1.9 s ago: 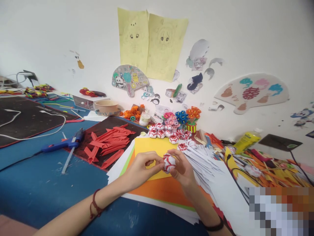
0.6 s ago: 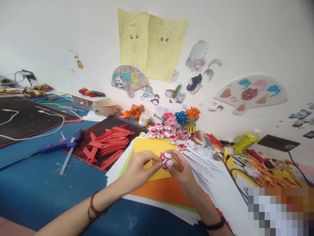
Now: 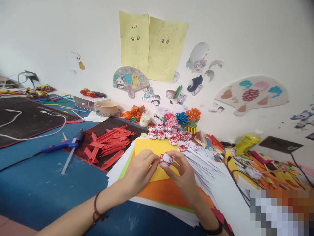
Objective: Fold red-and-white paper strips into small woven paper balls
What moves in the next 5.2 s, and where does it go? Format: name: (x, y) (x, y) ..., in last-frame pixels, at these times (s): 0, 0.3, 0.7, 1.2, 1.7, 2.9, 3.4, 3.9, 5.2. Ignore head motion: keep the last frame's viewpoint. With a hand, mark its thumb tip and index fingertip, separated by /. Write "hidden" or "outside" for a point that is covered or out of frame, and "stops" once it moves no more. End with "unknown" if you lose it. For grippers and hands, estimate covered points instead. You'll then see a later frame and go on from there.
left hand: (158, 161)/(159, 164) (162, 161)/(162, 164) (164, 162)/(164, 165) (165, 164)/(165, 167) (166, 165)/(166, 167) (164, 166)/(166, 169) (161, 160)/(161, 163) (161, 161)/(160, 166) (164, 165)/(163, 167)
right hand: (165, 166)/(169, 156) (170, 166)/(172, 156) (173, 166)/(172, 156) (174, 167)/(172, 156) (172, 167)/(171, 157) (171, 164)/(167, 152) (169, 167)/(166, 152) (169, 168)/(167, 153) (167, 169)/(166, 155)

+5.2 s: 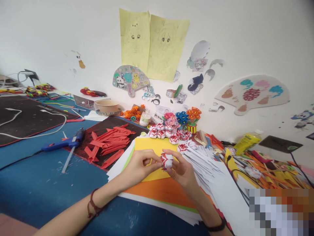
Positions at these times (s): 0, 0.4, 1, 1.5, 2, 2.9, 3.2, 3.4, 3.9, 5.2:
right hand: (167, 168)/(166, 154) (167, 169)/(165, 154) (167, 168)/(166, 154) (167, 169)/(166, 153) (168, 169)/(165, 153) (166, 168)/(164, 151) (167, 167)/(165, 151) (167, 167)/(165, 151) (165, 167)/(162, 153) (171, 160)/(166, 149)

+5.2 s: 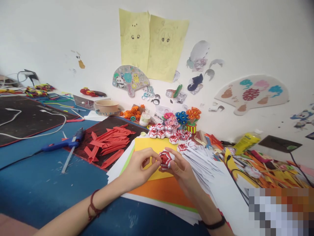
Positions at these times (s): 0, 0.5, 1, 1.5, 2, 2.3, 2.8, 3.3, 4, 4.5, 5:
red-and-white woven paper ball: (166, 161) (167, 165) (164, 164) (167, 164) (168, 166) (167, 169) (162, 168) (165, 166) stops
right hand: (171, 160)/(166, 149) (173, 157)/(161, 163) (169, 161)/(162, 153) (173, 157)/(161, 157) (173, 156)/(163, 168) (174, 155)/(159, 168) (169, 166)/(159, 156) (170, 163)/(161, 156) (168, 164)/(158, 162) (165, 163)/(160, 161) (169, 162)/(160, 159)

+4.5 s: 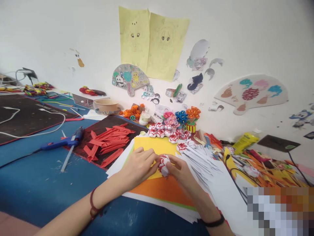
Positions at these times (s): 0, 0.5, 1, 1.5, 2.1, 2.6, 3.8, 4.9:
right hand: (165, 162)/(159, 160) (168, 161)/(160, 157) (169, 161)/(159, 159) (169, 162)/(158, 158) (170, 162)/(160, 157) (169, 162)/(159, 158) (170, 164)/(162, 153) (165, 170)/(161, 155)

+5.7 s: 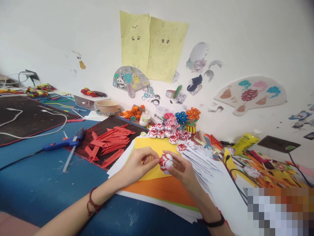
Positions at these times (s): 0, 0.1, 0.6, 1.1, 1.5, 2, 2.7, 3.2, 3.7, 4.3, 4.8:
left hand: (161, 159)/(159, 162) (161, 159)/(159, 163) (162, 162)/(160, 165) (163, 161)/(160, 166) (162, 160)/(160, 165) (162, 161)/(161, 165) (163, 161)/(159, 167) (165, 162)/(160, 166) (164, 161)/(159, 164) (167, 162)/(160, 164) (162, 161)/(156, 163)
right hand: (167, 167)/(163, 153) (167, 167)/(163, 153) (166, 169)/(163, 153) (167, 169)/(163, 153) (167, 172)/(163, 155) (168, 170)/(164, 153) (167, 170)/(163, 154) (173, 173)/(165, 153) (174, 172)/(165, 153) (173, 173)/(165, 152) (171, 165)/(163, 150)

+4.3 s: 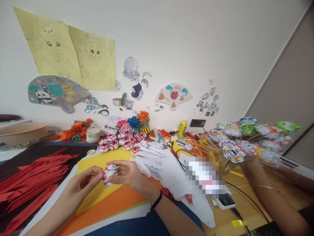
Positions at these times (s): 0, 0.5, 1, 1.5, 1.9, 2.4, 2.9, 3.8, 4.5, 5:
red-and-white woven paper ball: (110, 174) (108, 175) (112, 175) (118, 169) (114, 170) (116, 167) (112, 167) (115, 165) stops
left hand: (106, 175)/(103, 181) (104, 176)/(100, 181) (106, 176)/(104, 177) (110, 164)/(111, 169) (107, 168)/(107, 172) (108, 163)/(108, 167) (105, 164)/(105, 169) (107, 168)/(108, 171) (105, 166)/(106, 169) (107, 165)/(107, 167)
right hand: (107, 185)/(106, 165) (108, 176)/(106, 164) (110, 172)/(107, 166) (116, 162)/(113, 163) (116, 162)/(110, 163) (120, 158)/(112, 163) (117, 163)/(112, 157) (114, 168)/(113, 157) (112, 168)/(114, 156) (114, 167)/(114, 154)

